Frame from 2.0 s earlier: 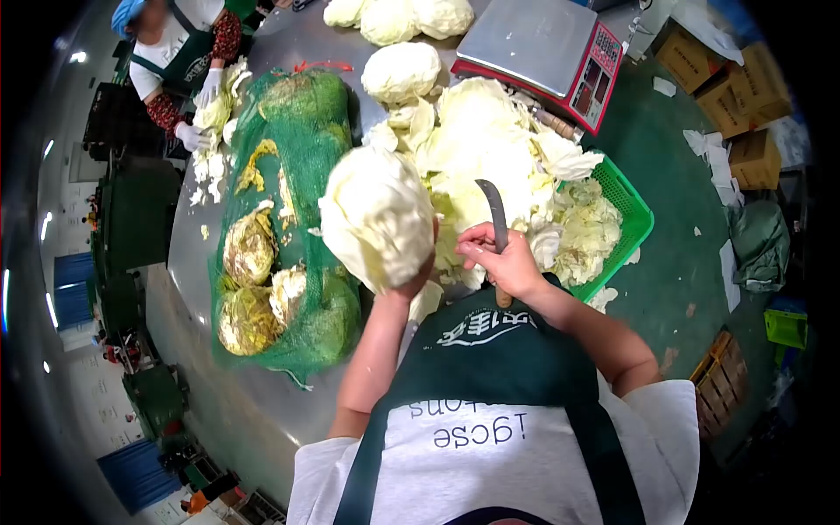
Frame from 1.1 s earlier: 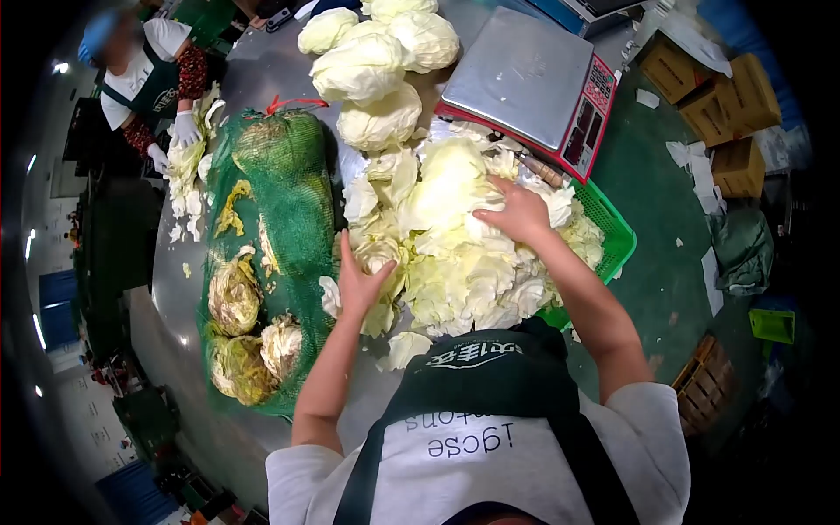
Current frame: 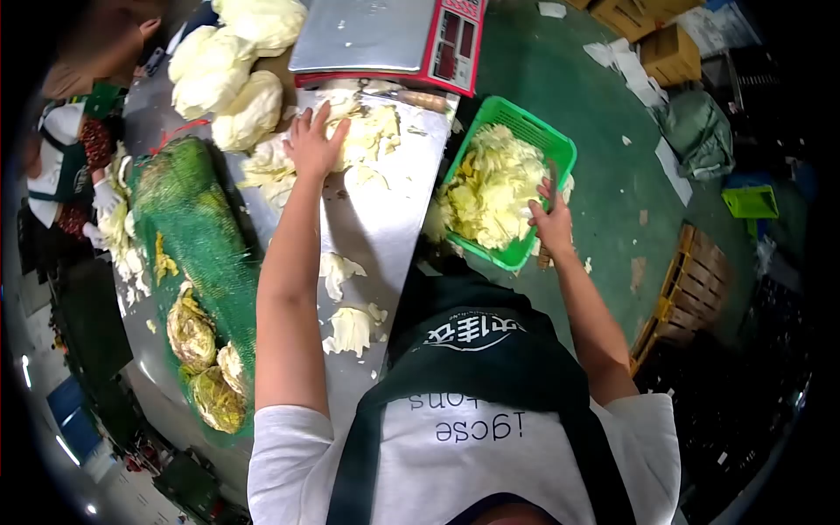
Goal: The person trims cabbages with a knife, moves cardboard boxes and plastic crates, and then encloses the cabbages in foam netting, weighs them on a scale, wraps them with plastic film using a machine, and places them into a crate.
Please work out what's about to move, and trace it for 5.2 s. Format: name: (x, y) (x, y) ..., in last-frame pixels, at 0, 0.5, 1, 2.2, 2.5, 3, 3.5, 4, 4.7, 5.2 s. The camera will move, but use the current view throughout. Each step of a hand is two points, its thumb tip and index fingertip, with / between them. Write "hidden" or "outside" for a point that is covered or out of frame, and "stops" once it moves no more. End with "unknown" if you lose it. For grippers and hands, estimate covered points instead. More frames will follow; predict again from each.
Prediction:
curved knife with wooden handle: hidden hidden (450, 221) (523, 238) (522, 220) (518, 241) (289, 197) (289, 197) (289, 197) hidden
pile of loose cabbage leaves: (496, 188) (472, 182) (500, 188) stops
left hand: (349, 125)/(326, 107) (490, 243)/(480, 200) (347, 301)/(281, 292) (357, 162)/(316, 137) (372, 149)/(341, 128) (347, 306)/(321, 295) (421, 378)/(414, 353) (399, 400)/(389, 379) (459, 356)/(461, 340) (673, 297)/(668, 280)
right hand: (532, 203)/(545, 182) (531, 210)/(536, 206) (424, 246)/(420, 215) (502, 252)/(507, 235) (497, 210)/(499, 197) (497, 257)/(494, 248) (337, 285)/(315, 245) (502, 344)/(493, 330) (590, 358)/(589, 347) (631, 339)/(626, 336)

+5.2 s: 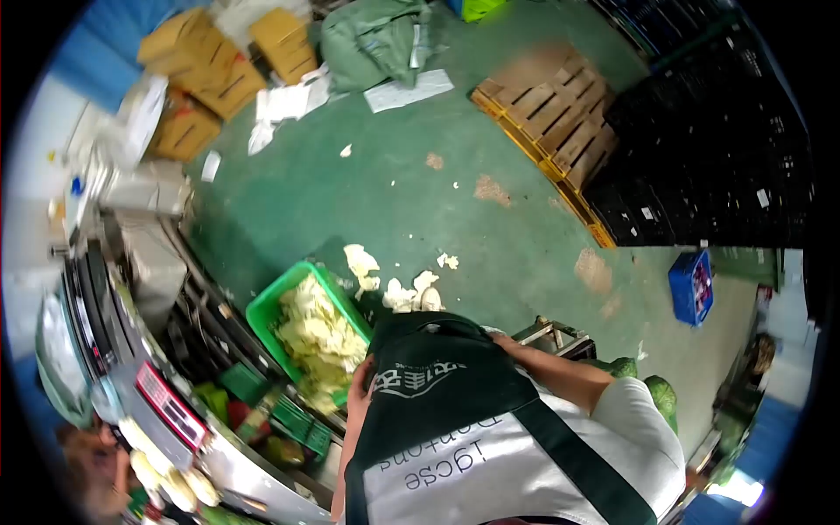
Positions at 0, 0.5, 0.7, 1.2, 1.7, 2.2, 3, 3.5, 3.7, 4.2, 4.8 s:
lime green plastic crate: (480, 8) (480, 8) (480, 8) (480, 8) (480, 8) outside outside outside outside outside outside
blue plastic crate: (454, 7) (454, 7) (454, 7) (454, 7) (454, 7) outside outside outside stops
left hand: (381, 376)/(371, 357) (368, 141)/(365, 134) (397, 53)/(397, 47) outside outside outside outside outside outside outside (578, 3)/(576, 11)
right hand: (480, 345)/(481, 337) (469, 215)/(476, 220) (485, 149)/(485, 166) (518, 16)/(518, 23) outside outside outside outside outside outside outside

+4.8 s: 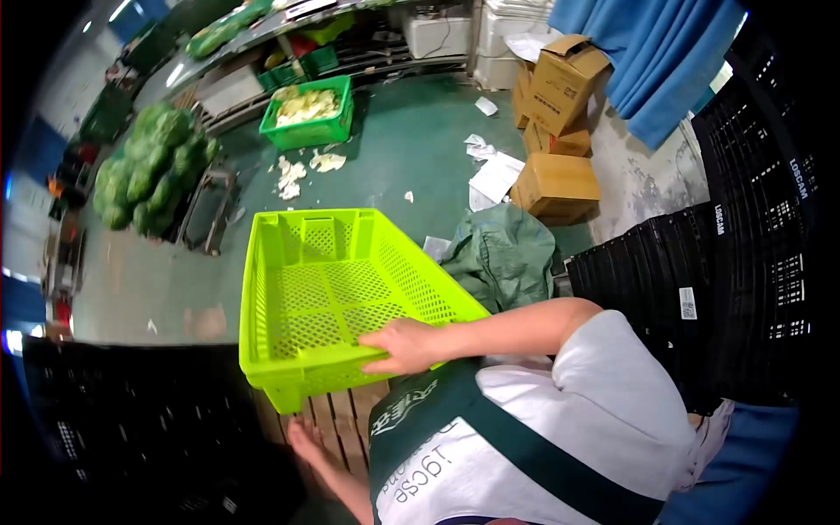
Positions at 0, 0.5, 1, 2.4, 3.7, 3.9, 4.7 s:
lime green plastic crate: (344, 302) (326, 206) (309, 157) (306, 85) (299, 85) (322, 82) (322, 82)
left hand: (295, 424)/(296, 417) (242, 216)/(253, 216) (235, 159)/(246, 165) (305, 81)/(309, 86) (317, 86)/(312, 94) (363, 66)/(362, 71) (543, 23)/(543, 26)
right hand: (370, 374)/(373, 353) (287, 238)/(302, 230) (262, 163)/(276, 160) (377, 70)/(380, 72) (377, 53)/(382, 56) (389, 59)/(394, 65) (565, 78)/(569, 83)

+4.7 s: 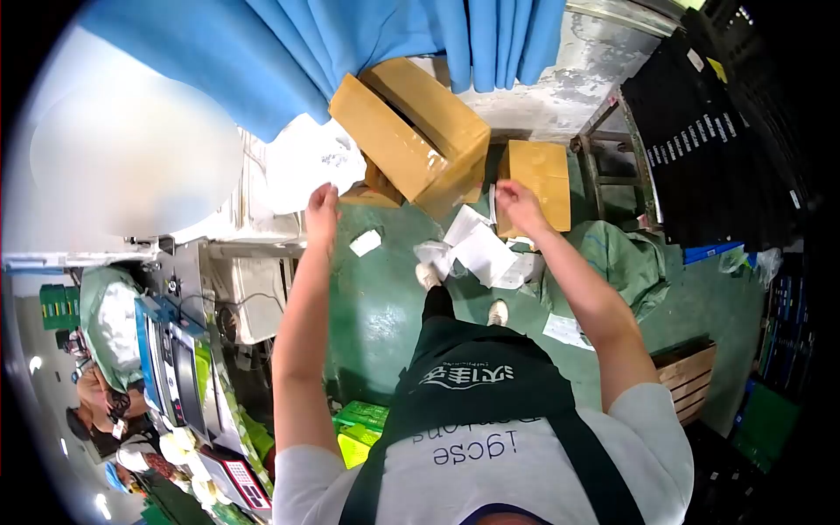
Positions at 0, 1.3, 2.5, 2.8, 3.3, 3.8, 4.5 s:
taped cardboard box: (411, 134) (416, 240) (320, 296) stops
white printed sheet: (312, 164) (312, 164) (329, 201) (342, 193) (469, 155) (547, 166) (499, 183)
left hand: (334, 188)/(332, 186) (344, 235)/(334, 240) (329, 306)/(304, 312) (329, 320)/(309, 321) (342, 289)/(325, 288) (371, 273)/(364, 274) (405, 180)/(394, 182)
right hand: (494, 195)/(497, 188) (470, 218)/(477, 215) (385, 231)/(389, 237) (385, 201)/(392, 198) (538, 191)/(541, 191) (605, 194)/(614, 196) (465, 126)/(476, 129)

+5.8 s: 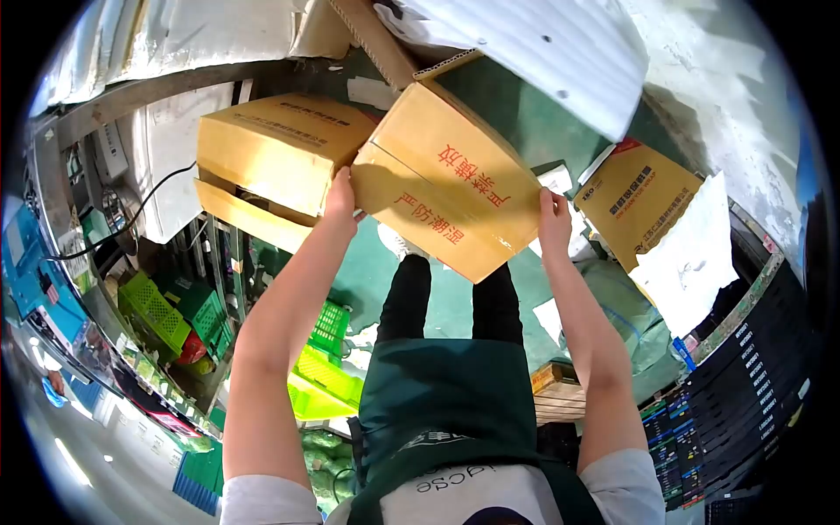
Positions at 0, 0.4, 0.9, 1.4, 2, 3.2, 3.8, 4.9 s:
lime green plastic crate: (322, 385) (322, 385) (322, 385) (322, 385) (322, 385) (322, 385) (322, 385) (323, 345)
taped cardboard box: (278, 164) (278, 164) (278, 164) (278, 164) (278, 164) (344, 212) (295, 255) (295, 255)
cardboard box with red lettering: (446, 180) (437, 173) (413, 179) (435, 165) (404, 118) (403, 112) (403, 112) hidden
open cardboard box with packing material: (407, 39) (431, 23) (522, 37) (492, 38) stops
left hand: (348, 166)/(353, 173) (360, 173)/(347, 170) (371, 195)/(343, 170) (408, 137)/(386, 122) (378, 76)/(357, 60) (359, 269)/(372, 266) (364, 415)/(372, 415) (386, 403)/(380, 383)
right hand: (544, 191)/(545, 195) (472, 1)/(486, 12) (643, 62)/(641, 58) (496, 234)/(470, 230) (459, 196)/(448, 197) (408, 220)/(428, 189) (385, 347)/(380, 336) (473, 368)/(475, 353)

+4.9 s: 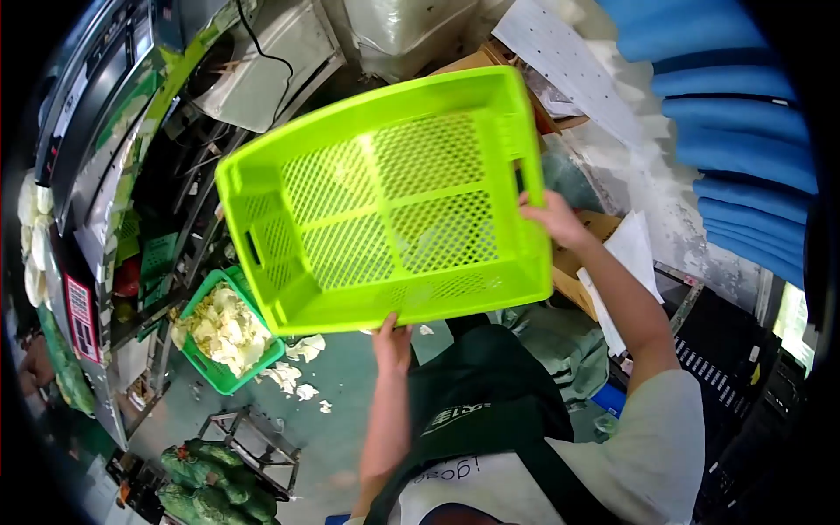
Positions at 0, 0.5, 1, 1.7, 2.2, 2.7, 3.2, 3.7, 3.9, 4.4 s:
lime green plastic crate: (387, 203) (466, 143) (443, 127) hidden hidden hidden hidden hidden hidden hidden
round peeled cabbage: hidden hidden hidden (43, 189) (43, 189) (45, 186) (28, 289) (42, 310) stops
left hand: (392, 315)/(383, 304) (397, 181)/(377, 171) (336, 251)/(334, 237) (75, 320)/(76, 312) (33, 210)/(45, 212) (42, 193)/(53, 196) (25, 302)/(37, 298) unknown
right hand: (519, 213)/(517, 208) (511, 266)/(508, 266) (499, 221)/(508, 219) unknown

